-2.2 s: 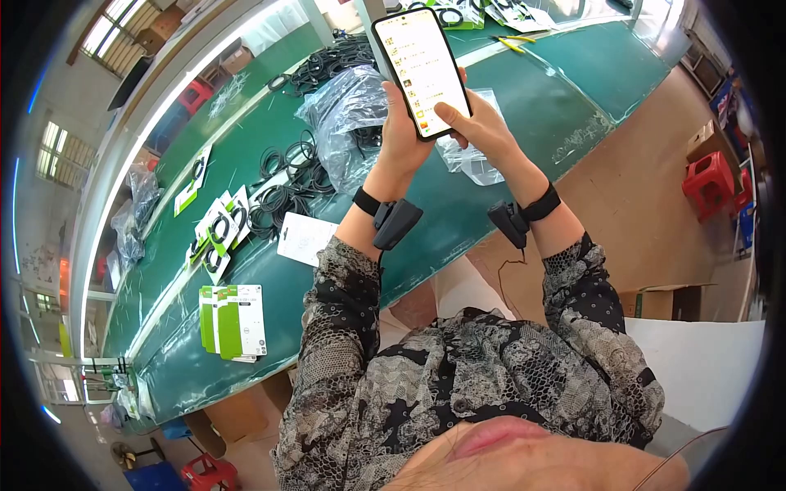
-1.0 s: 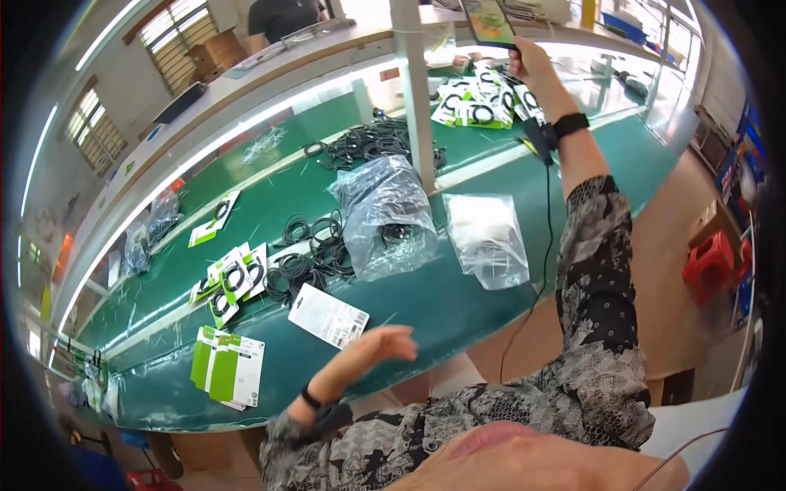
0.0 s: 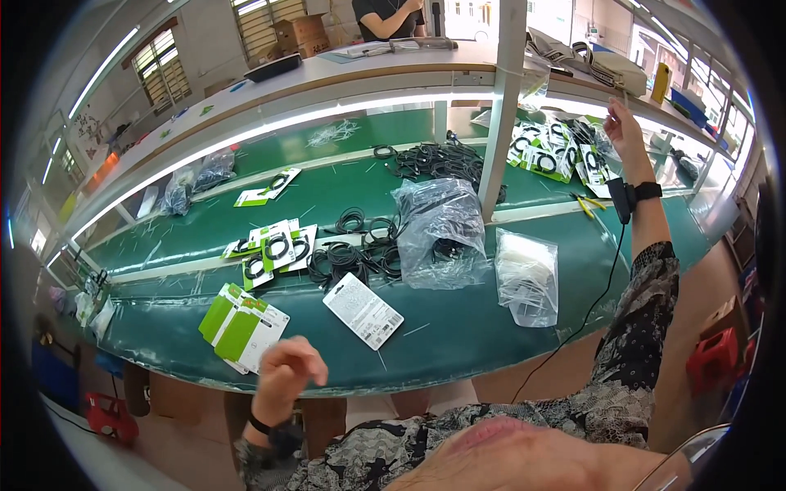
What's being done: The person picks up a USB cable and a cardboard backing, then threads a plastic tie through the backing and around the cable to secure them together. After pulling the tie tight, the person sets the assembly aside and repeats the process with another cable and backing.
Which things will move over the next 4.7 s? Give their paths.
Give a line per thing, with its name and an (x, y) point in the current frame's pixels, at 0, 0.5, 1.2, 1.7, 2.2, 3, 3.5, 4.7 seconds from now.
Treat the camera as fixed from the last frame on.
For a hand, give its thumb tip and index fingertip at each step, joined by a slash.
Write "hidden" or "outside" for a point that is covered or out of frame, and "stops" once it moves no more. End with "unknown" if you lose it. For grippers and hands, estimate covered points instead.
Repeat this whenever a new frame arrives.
green and white card with attached black cable: (362, 311) (362, 311) (362, 311) (362, 311) (362, 311) (362, 311) (366, 306) (364, 341)
right hand: (618, 104)/(613, 100) (577, 194)/(565, 190) (543, 245)/(533, 247) (527, 255)/(517, 257) (491, 268)/(480, 270) (474, 343)/(464, 344) (393, 306)/(394, 305) (388, 334)/(386, 317)

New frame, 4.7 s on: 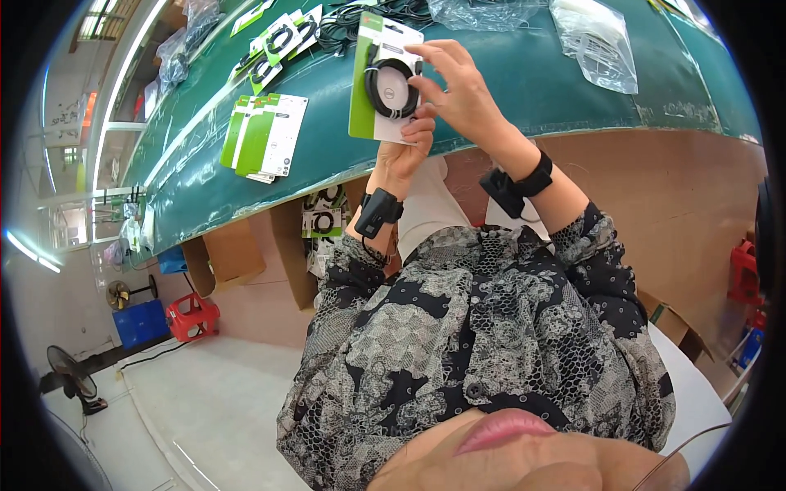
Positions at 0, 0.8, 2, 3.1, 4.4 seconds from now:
green and white card with attached black cable: (387, 81) (401, 79) (280, 32) stops
coiled black USB cable: hidden hidden (359, 20) (483, 67) (472, 141)
left hand: (397, 103)/(416, 91) (404, 94)/(447, 89) (351, 34)/(347, 24) (443, 84)/(471, 89) (454, 120)/(464, 136)
right hand: (420, 72)/(413, 50) (477, 53)/(469, 33) (520, 88)/(508, 85) (509, 78)/(490, 89) (529, 130)/(511, 156)

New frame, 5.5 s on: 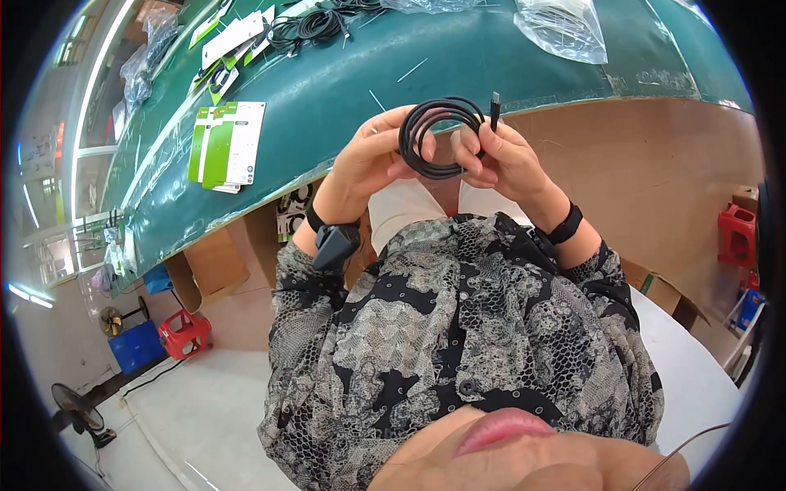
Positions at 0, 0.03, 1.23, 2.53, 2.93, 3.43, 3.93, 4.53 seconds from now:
coiled black USB cable: (442, 137) (441, 139) (449, 127) (448, 145) (452, 121) (428, 117) (404, 100) (392, 94)
left hand: (400, 122)/(437, 114) (402, 128)/(436, 120) (413, 108)/(434, 119) (444, 126)/(441, 139) (439, 116)/(445, 130) (411, 109)/(422, 122) (398, 105)/(417, 103) (377, 107)/(385, 95)
right hand: (499, 116)/(483, 147) (498, 119)/(482, 150) (487, 115)/(458, 118) (461, 130)/(452, 119) (466, 107)/(458, 100) (448, 114)/(433, 112) (407, 114)/(402, 109) (444, 95)/(421, 72)

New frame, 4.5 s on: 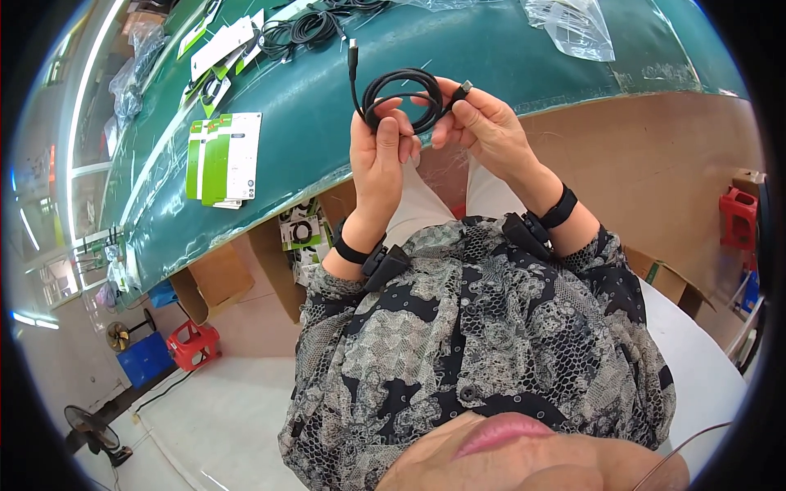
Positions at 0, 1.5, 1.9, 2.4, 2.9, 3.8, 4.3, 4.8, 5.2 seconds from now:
coiled black USB cable: (403, 102) (417, 109) (441, 85) (448, 80) (417, 97) (454, 60) (456, 61) (449, 67) (460, 69)
green and white cardboard backing: (231, 157) (231, 157) (231, 157) (232, 152) (375, 76) (440, 56) (442, 55) (431, 62) (438, 62)
left hand: (387, 117)/(395, 104) (400, 141)/(416, 130) (287, 142)/(260, 122) (230, 163)/(204, 161) (334, 106)/(329, 95) unknown
right hand: (458, 102)/(432, 78) (450, 123)/(449, 121) (460, 100)/(457, 100) (464, 97)/(460, 95) (430, 108)/(414, 93) (458, 73)/(451, 60) (458, 74)/(451, 62) (457, 77)/(450, 67) (471, 80)/(464, 72)

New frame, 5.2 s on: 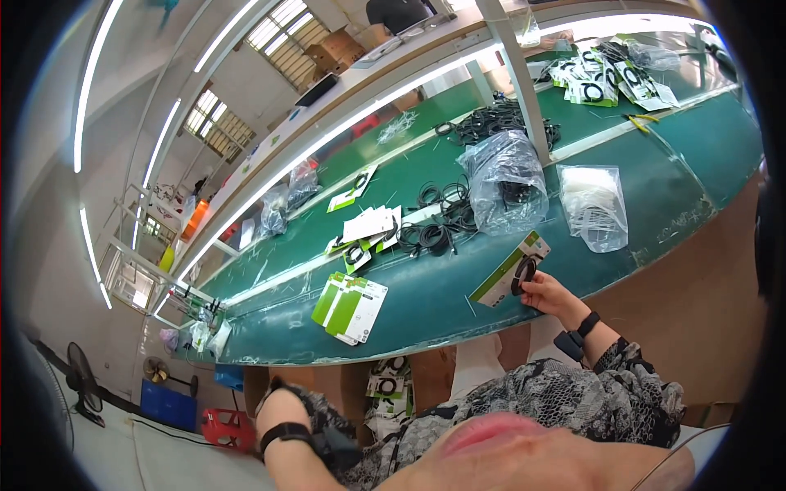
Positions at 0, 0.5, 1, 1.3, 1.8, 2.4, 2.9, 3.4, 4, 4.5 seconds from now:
coiled black USB cable: (523, 275) (525, 274) hidden hidden hidden hidden hidden (508, 251) (512, 246) (501, 248)
green and white cardboard backing: (510, 270) (509, 268) (524, 252) (534, 242) (532, 246) (530, 250) (538, 241) (494, 244) stops
left hand: outside (445, 287)/(453, 288) (400, 174)/(525, 247) (421, 165)/(568, 253) (385, 174)/(502, 248) (403, 186)/(502, 267) (446, 225)/(507, 275) (467, 284)/(458, 269) (480, 259)/(491, 248) (496, 260)/(498, 254)
right hand: (530, 283)/(526, 277) (527, 284)/(523, 278) (571, 284)/(567, 272) (596, 294)/(593, 282) (571, 304)/(567, 293) (558, 311)/(553, 302) (530, 284)/(525, 278) (512, 263)/(512, 262) (516, 259)/(519, 254) (510, 263)/(509, 239)

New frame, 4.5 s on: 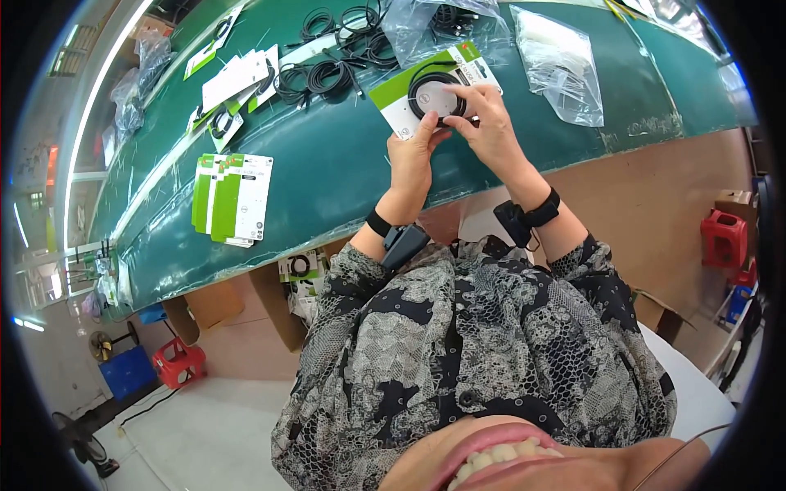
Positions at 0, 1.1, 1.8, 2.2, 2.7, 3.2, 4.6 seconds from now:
coiled black USB cable: (437, 96) (429, 109) (420, 115) (420, 113) (417, 117) (415, 115) (368, 81)
green and white cardboard backing: (435, 92) (429, 118) (429, 120) (426, 118) (426, 120) (425, 119) (390, 81)
left hand: (431, 113)/(429, 103) (433, 140)/(428, 115) (419, 134)/(422, 121) (419, 129)/(418, 113) (415, 132)/(414, 119) (415, 131)/(413, 118) (377, 107)/(382, 87)
right hand: (451, 118)/(452, 86) (471, 135)/(455, 131) (454, 149)/(446, 140) (466, 137)/(457, 125) (556, 87)/(546, 75) (558, 79)/(556, 81) (578, 121)/(578, 125)

